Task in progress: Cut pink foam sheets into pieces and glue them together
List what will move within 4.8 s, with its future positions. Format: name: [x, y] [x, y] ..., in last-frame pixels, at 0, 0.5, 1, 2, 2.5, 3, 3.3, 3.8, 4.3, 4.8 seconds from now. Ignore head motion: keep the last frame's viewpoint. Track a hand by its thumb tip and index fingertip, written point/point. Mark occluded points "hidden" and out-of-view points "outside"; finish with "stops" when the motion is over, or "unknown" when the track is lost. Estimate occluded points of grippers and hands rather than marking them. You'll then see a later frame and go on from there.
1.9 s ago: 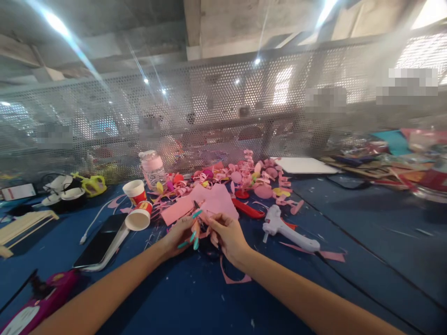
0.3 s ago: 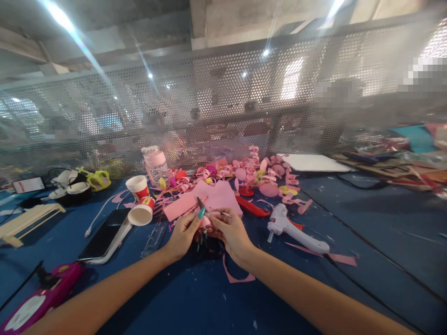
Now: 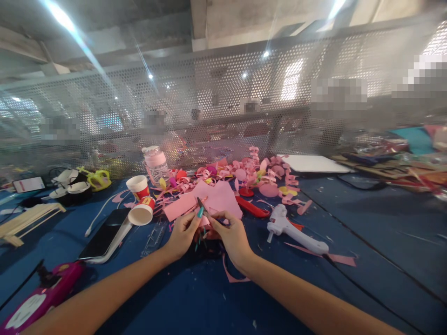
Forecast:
pink foam strip: [205, 221] [203, 220] [204, 221] [205, 233] [204, 222] [204, 222] [206, 226] [204, 220] [201, 218] [203, 216]
left hand: [203, 214]/[199, 229] [200, 213]/[197, 228] [201, 214]/[199, 228] [206, 219]/[203, 232] [201, 215]/[207, 223] [202, 215]/[207, 223] [210, 226]/[208, 225] [201, 215]/[200, 218] [201, 216]/[199, 218] [202, 216]/[204, 218]
right hand: [207, 216]/[211, 217] [207, 216]/[209, 222] [205, 219]/[212, 224] [202, 232]/[214, 224] [203, 221]/[220, 233] [205, 224]/[217, 230] [211, 226]/[214, 228] [208, 227]/[219, 221] [201, 224]/[205, 228] [202, 220]/[210, 227]

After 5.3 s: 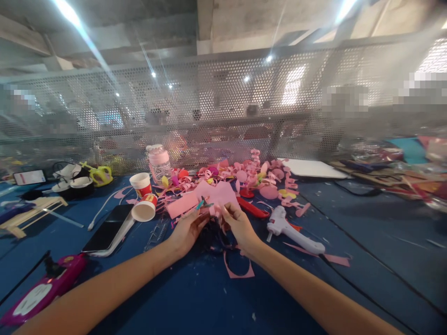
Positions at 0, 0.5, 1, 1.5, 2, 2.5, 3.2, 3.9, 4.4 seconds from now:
pink foam strip: [214, 210] [220, 218] [217, 224] [217, 223] [219, 222] [217, 221] stops
left hand: [201, 207]/[204, 208] [210, 217]/[210, 219] [221, 227]/[221, 232] [211, 221]/[215, 230] [211, 220]/[209, 236] [221, 230]/[218, 240] [220, 232]/[214, 240] [219, 230]/[202, 220] [220, 233]/[212, 218]
right hand: [220, 205]/[222, 215] [226, 211]/[230, 220] [221, 221]/[223, 227] [222, 218]/[223, 226] [225, 215]/[228, 225] [225, 222]/[225, 228] [226, 209]/[229, 221] stops

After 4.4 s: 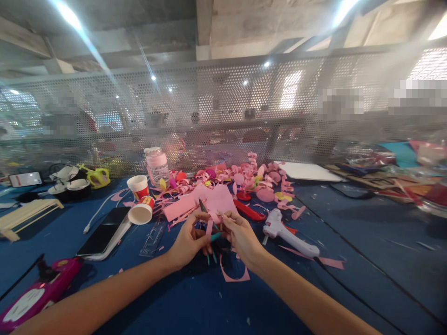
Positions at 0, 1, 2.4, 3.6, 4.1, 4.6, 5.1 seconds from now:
left hand: [216, 236]/[208, 220] [212, 229]/[208, 221] [213, 229]/[211, 232] [212, 227]/[210, 242] [212, 226]/[214, 237] [212, 226]/[210, 239] [208, 227]/[213, 233]
right hand: [219, 214]/[226, 223] [217, 217]/[225, 226] [211, 223]/[214, 229] [213, 222]/[214, 228] [213, 220]/[215, 229] [212, 220]/[213, 228] [211, 222]/[211, 229]

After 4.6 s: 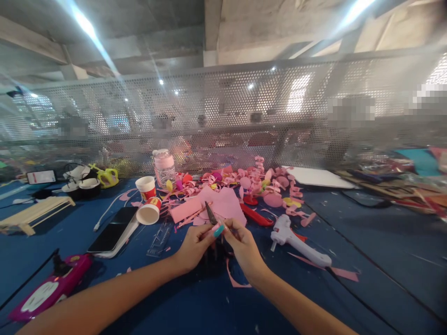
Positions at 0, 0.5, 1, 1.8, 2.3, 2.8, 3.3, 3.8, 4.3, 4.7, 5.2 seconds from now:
left hand: [219, 230]/[217, 243] [216, 231]/[220, 237] [220, 232]/[221, 233] [219, 232]/[220, 240] [217, 231]/[218, 242] [218, 236]/[219, 245] [214, 225]/[215, 232] [217, 228]/[216, 240] [219, 230]/[218, 242] [215, 230]/[213, 245] [217, 231]/[214, 241]
right hand: [220, 224]/[221, 232] [219, 226]/[218, 233] [221, 225]/[223, 235] [220, 227]/[219, 235] [220, 230]/[218, 238] [223, 237]/[216, 243] [215, 224]/[216, 234] [219, 227]/[220, 238] unknown

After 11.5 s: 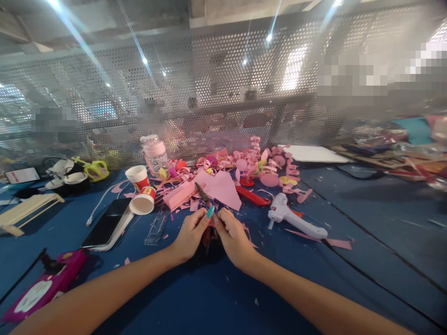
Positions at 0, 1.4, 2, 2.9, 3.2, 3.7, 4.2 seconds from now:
left hand: [211, 213]/[212, 224] [212, 215]/[209, 226] [215, 217]/[210, 228] [212, 215]/[208, 229] [214, 219]/[209, 233] [213, 215]/[211, 227] [210, 212]/[211, 226]
right hand: [215, 215]/[220, 229] [215, 215]/[219, 229] [216, 217]/[217, 228] [207, 222]/[215, 228] [205, 225]/[214, 228] [217, 210]/[221, 226] [214, 217]/[214, 228]

